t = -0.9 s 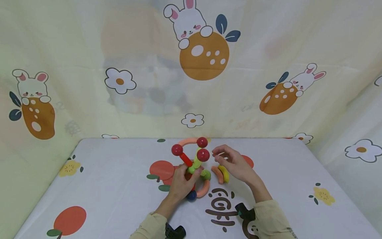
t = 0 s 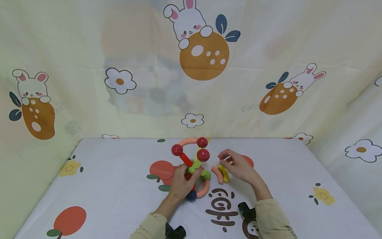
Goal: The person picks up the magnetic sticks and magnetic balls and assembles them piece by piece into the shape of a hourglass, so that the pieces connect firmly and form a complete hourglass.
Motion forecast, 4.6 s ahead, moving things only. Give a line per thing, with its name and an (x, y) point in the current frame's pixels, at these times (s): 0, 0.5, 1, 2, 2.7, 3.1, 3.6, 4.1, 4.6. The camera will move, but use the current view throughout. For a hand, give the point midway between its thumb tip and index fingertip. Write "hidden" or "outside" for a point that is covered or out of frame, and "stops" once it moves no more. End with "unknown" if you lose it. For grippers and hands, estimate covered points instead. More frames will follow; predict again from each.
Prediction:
yellow curved magnetic stick: (225, 173) (225, 173) (224, 173) (223, 159) (218, 153) (215, 152) (213, 153) (213, 151) (210, 149)
right hand: (225, 159) (228, 166) (228, 168) (225, 154) (221, 148) (218, 147) (219, 146) (219, 145) (219, 143)

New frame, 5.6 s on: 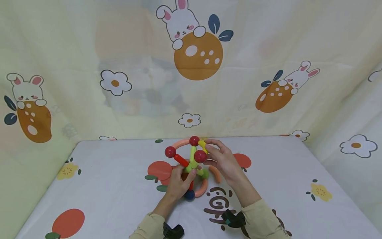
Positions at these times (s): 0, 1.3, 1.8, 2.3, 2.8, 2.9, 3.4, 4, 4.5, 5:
yellow curved magnetic stick: (204, 145) (202, 144) (199, 143) (196, 142) stops
pink curved magnetic stick: (215, 173) (215, 173) (215, 173) (215, 173) (216, 173) (216, 173) (219, 162) (220, 159) (218, 159) (217, 161)
left hand: (203, 166) (200, 163) (200, 163) (199, 164) (200, 164) (199, 164) (194, 167) (170, 161) (177, 164) (181, 168)
right hand: (211, 143) (212, 141) (216, 153) (218, 163) (217, 167) (217, 167) (220, 154) (223, 150) stops

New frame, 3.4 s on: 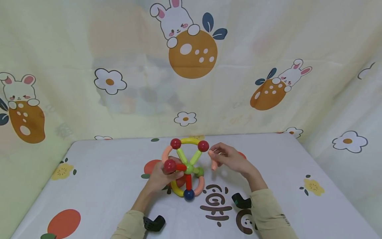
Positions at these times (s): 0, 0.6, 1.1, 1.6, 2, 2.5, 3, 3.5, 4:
pink curved magnetic stick: (214, 159) (216, 156) (214, 156) (212, 158) (211, 162) (208, 160) (206, 159) (204, 160) (202, 162)
left hand: (190, 165) (166, 159) (173, 162) (177, 166) (178, 164) (181, 164) (184, 163) (188, 164) (195, 168)
right hand: (216, 152) (219, 148) (217, 147) (216, 148) (216, 159) (215, 159) (213, 159) (211, 160) (209, 162)

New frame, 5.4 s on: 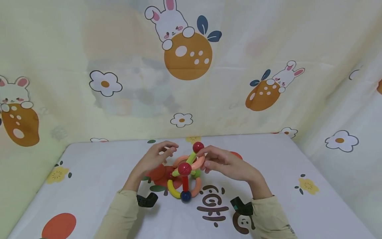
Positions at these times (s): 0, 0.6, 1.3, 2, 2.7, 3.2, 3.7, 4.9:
left hand: (184, 149) (198, 158) (187, 138) (187, 138) (188, 140) (181, 144) (179, 148) (184, 141)
right hand: (207, 160) (211, 151) (204, 150) (200, 143) (197, 137) (196, 135) (197, 130) (196, 133)

